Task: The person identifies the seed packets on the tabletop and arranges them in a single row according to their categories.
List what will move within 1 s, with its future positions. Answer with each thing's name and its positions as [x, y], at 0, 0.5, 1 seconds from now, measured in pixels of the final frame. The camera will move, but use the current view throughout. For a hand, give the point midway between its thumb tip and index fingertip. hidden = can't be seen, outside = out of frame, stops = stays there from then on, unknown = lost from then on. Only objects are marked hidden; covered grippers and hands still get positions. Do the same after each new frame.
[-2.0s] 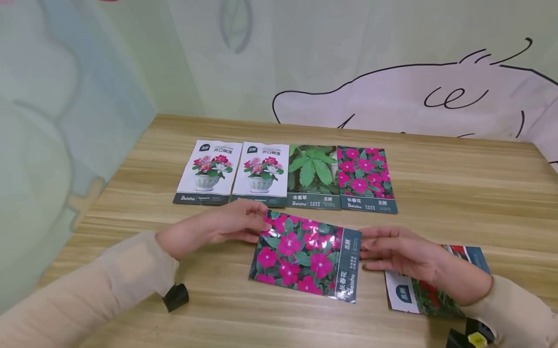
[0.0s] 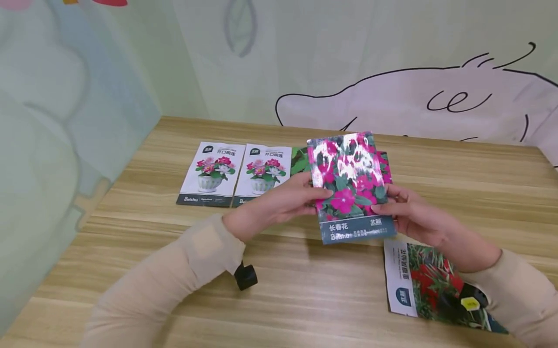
pink periwinkle seed packet: [350, 188] [373, 175] [399, 166]
left hand: [321, 185] [342, 172] [359, 164]
right hand: [360, 197] [388, 170] [414, 162]

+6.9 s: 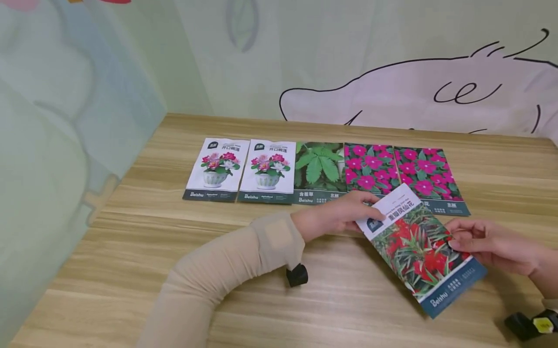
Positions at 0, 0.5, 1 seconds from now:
red balsam seed packet: [420, 248] [413, 208] hidden
left hand: [374, 212] [370, 201] unknown

